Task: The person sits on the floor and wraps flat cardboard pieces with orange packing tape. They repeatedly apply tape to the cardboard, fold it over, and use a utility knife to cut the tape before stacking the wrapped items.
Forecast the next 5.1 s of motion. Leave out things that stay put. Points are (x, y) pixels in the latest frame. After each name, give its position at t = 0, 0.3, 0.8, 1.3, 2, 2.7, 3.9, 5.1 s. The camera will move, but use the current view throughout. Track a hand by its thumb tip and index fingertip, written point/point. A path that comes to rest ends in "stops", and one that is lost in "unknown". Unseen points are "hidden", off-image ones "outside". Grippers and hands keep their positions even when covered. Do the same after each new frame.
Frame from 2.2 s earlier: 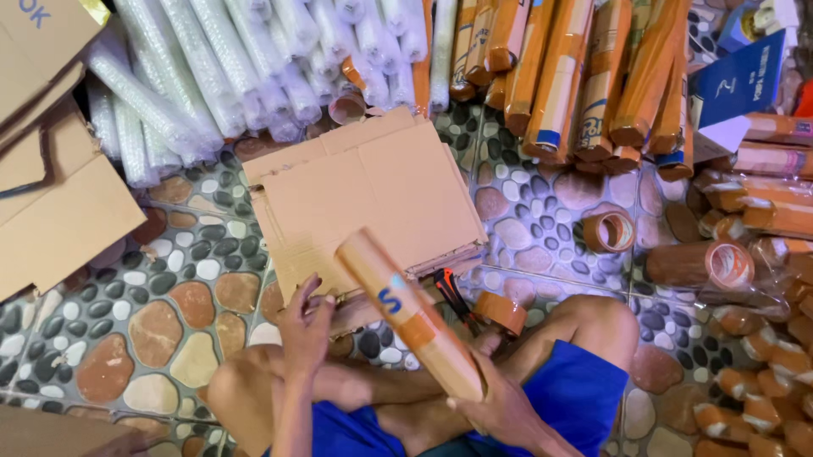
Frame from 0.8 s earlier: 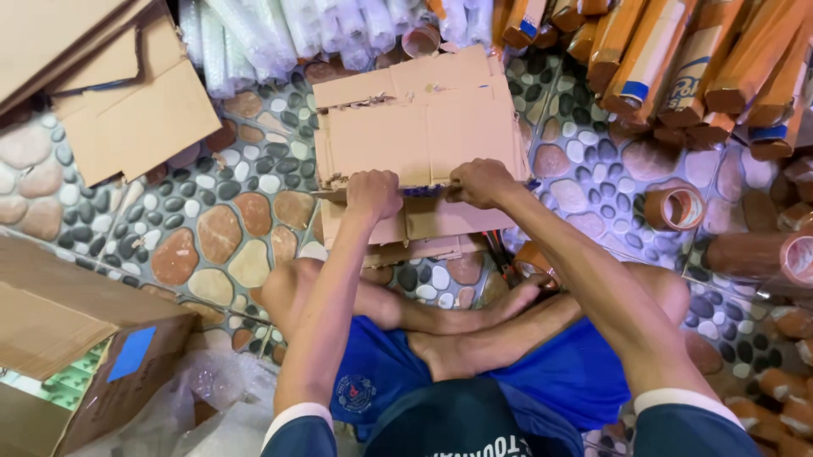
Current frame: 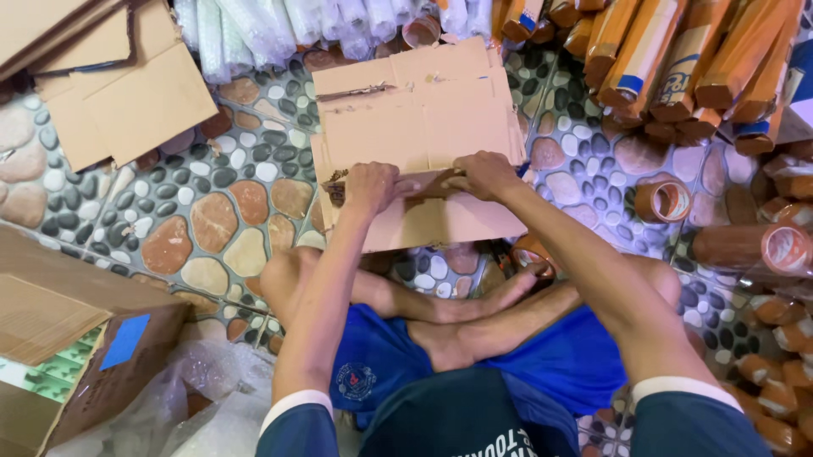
taped cardboard tube with blue S print: (523, 15) (523, 15) (523, 15) outside (691, 23) (676, 57) stops
cardboard wrapper with blue OK print: (419, 171) (414, 155) (406, 181) (408, 191) (402, 184) (411, 181) (416, 165) (408, 141)
left hand: (415, 186)/(392, 186) (415, 202)/(410, 150) (414, 224)/(409, 216) (411, 238)/(399, 219) (407, 223)/(396, 216) (406, 217)/(404, 211) (418, 163)/(404, 155) (433, 161)/(394, 135)
right hand: (446, 183)/(456, 178) (443, 177)/(462, 153) (442, 210)/(451, 184) (508, 2)/outside (653, 34)/(681, 17) outside/(519, 8) (446, 197)/(448, 155) (423, 146)/(437, 122)

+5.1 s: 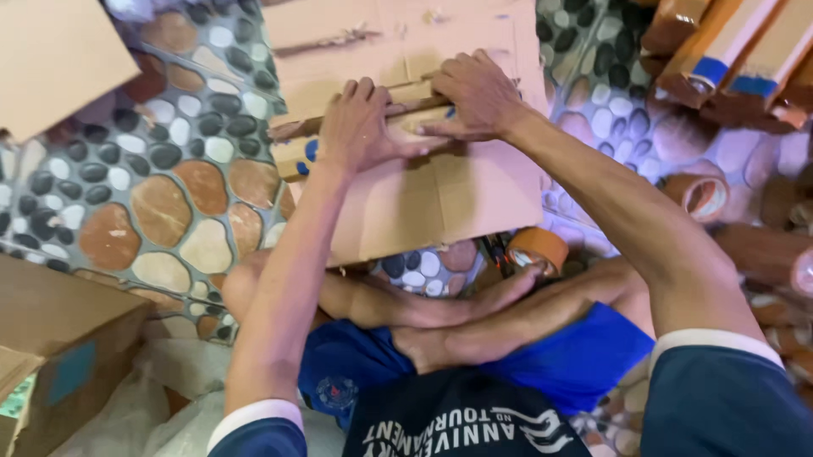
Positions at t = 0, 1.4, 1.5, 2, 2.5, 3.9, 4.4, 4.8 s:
cardboard wrapper with blue OK print: (400, 121) (429, 194) (430, 191) (431, 187) (429, 182) (427, 164) (454, 229) (386, 195)
orange packing tape roll: (537, 251) (455, 237) (455, 238) (452, 232) (454, 236) (498, 246) (459, 267) (427, 251)
left hand: (432, 151)/(382, 106) (422, 204)/(417, 178) (421, 201)/(417, 175) (416, 191)/(418, 171) (429, 209)/(416, 168) (430, 211)/(407, 127) (459, 229)/(444, 200) (411, 206)/(394, 175)
right hand: (420, 131)/(441, 95) (438, 278)/(475, 242) (459, 264)/(490, 219) (464, 237)/(462, 217) (491, 294)/(490, 294) (486, 263)/(490, 246) (457, 242)/(461, 254) (425, 273)/(427, 253)

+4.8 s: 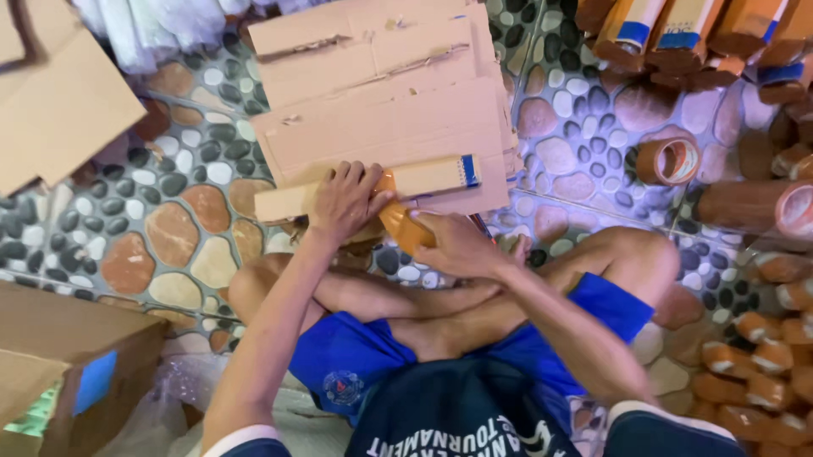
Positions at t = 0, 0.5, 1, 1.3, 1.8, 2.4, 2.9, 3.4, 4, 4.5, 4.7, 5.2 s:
cardboard wrapper with blue OK print: (371, 188) (365, 175) (335, 178) (293, 316) (282, 332) (394, 329) (240, 339) (305, 332) (412, 281) (429, 279) (427, 271) (410, 286)
orange packing tape roll: (413, 231) (483, 153) outside (422, 367) (412, 419) hidden outside (446, 355) (543, 273) (570, 265) (572, 259) (548, 269)
left hand: (394, 194)/(376, 170) (461, 196)/(458, 142) (315, 173)/(302, 107) (165, 332)/(197, 293) (320, 308)/(289, 274) (414, 338)/(376, 227) (213, 343)/(174, 298) (182, 360)/(115, 369) (503, 249)/(506, 218) (542, 254)/(533, 230) (534, 240)/(530, 227) (499, 250)/(508, 239)
right hand: (412, 248)/(412, 233) (466, 162)/(491, 159) (451, 216)/(452, 220) (412, 334)/(435, 319) (397, 343)/(428, 336) (468, 319)/(479, 325) (277, 379)/(304, 360) (421, 321)/(441, 312) (518, 225)/(540, 233) (533, 214)/(551, 218) (538, 207)/(554, 214) (511, 223)/(524, 229)

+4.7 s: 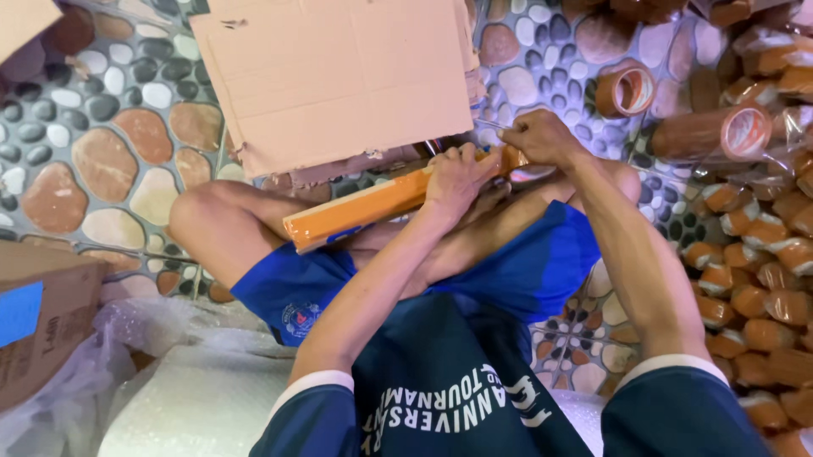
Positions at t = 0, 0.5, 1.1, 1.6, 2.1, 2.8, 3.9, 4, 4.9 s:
cardboard wrapper with blue OK print: (387, 203) (372, 222) (372, 234) (362, 198) (350, 196) (312, 212) (393, 156) (375, 203) outside
orange packing tape roll: (527, 161) (507, 173) (495, 169) stops
black and orange utility knife: (432, 149) (432, 149) (465, 125) (507, 125) (489, 113) (544, 137) (523, 97) (503, 64) (503, 64)
left hand: (495, 167)/(491, 154) (461, 183)/(470, 171) (475, 206)/(461, 190) (449, 195)/(477, 149) (451, 195)/(462, 149) (401, 200)/(429, 171) (404, 192)/(426, 135) (461, 117)/(438, 57) (326, 169)/(338, 138)
right hand: (498, 136)/(514, 144) (472, 152)/(486, 163) (461, 130)/(485, 125) (498, 154)/(511, 146) (485, 142)/(510, 130) (517, 130)/(522, 137) (505, 103)/(536, 111) (469, 152)/(478, 149) (409, 164)/(383, 111)

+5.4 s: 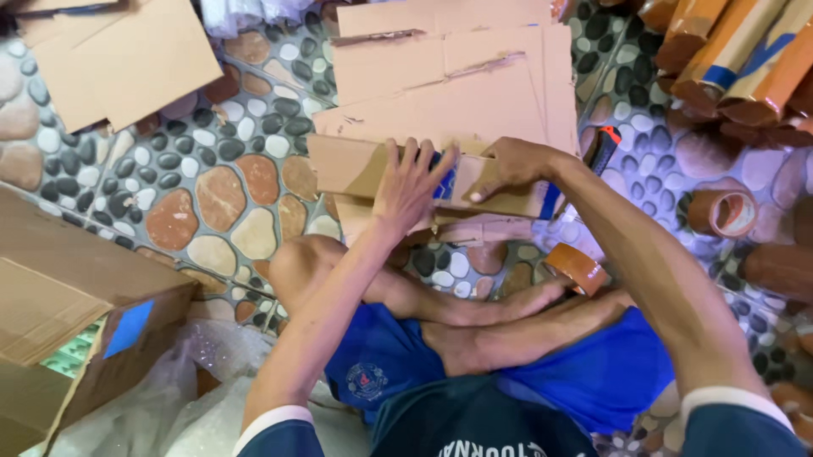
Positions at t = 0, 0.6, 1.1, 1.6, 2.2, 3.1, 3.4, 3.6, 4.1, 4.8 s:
cardboard wrapper with blue Sw print: (434, 163) (444, 172) (436, 177) (437, 182) (441, 188) (444, 183) stops
bubble-wrapped white roll: hidden hidden hidden outside (480, 190) hidden hidden hidden hidden hidden
left hand: (423, 196)/(450, 148) (441, 193)/(439, 184) (460, 224)/(438, 202) (460, 222)/(441, 202) (455, 207)/(432, 195) (459, 221)/(435, 179) (443, 206)/(430, 170) (434, 177)/(429, 176) (434, 169)/(438, 152) (430, 173)/(431, 147)
right hand: (471, 202)/(481, 184) (495, 205)/(490, 188) unknown

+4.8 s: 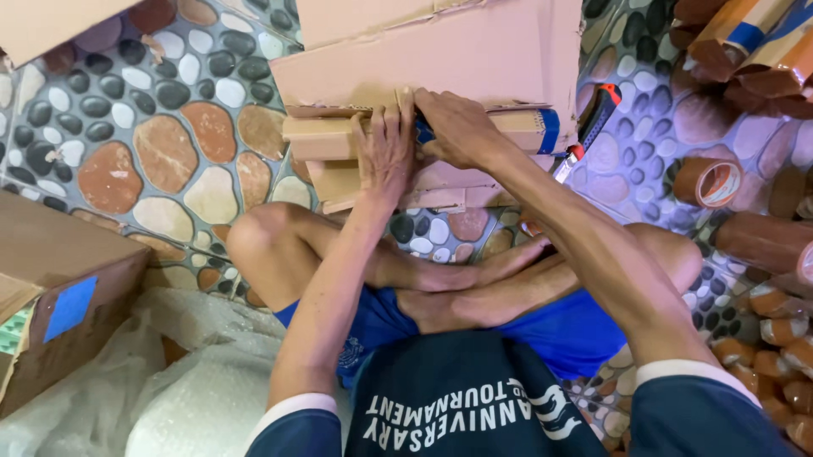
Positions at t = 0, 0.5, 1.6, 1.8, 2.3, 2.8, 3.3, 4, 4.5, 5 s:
cardboard wrapper with blue Sw print: (422, 131) (422, 131) (431, 139) (434, 142) (432, 140) (435, 143) (437, 139) (427, 129) (494, 215) (398, 136)
orange packing tape roll: (533, 226) (533, 226) (470, 188) (469, 193) (474, 188) (479, 192) (479, 187) (470, 163) (522, 220) (416, 197)
left hand: (405, 123)/(407, 93) (442, 149)/(411, 108) (443, 155)/(428, 119) (439, 147)/(429, 121) (455, 156)/(430, 122) (450, 162)/(435, 131) (428, 153)/(432, 128) (415, 130)/(418, 108) (491, 217)/(493, 223) (438, 156)/(415, 123)
right hand: (422, 153)/(424, 115) (443, 154)/(475, 108) (448, 219)/(485, 204) (471, 197)/(498, 147) (507, 254)/(498, 252) (455, 118)/(463, 108) (462, 102)/(472, 81) (447, 157)/(466, 151) (491, 214)/(501, 218) (405, 189)/(402, 181)

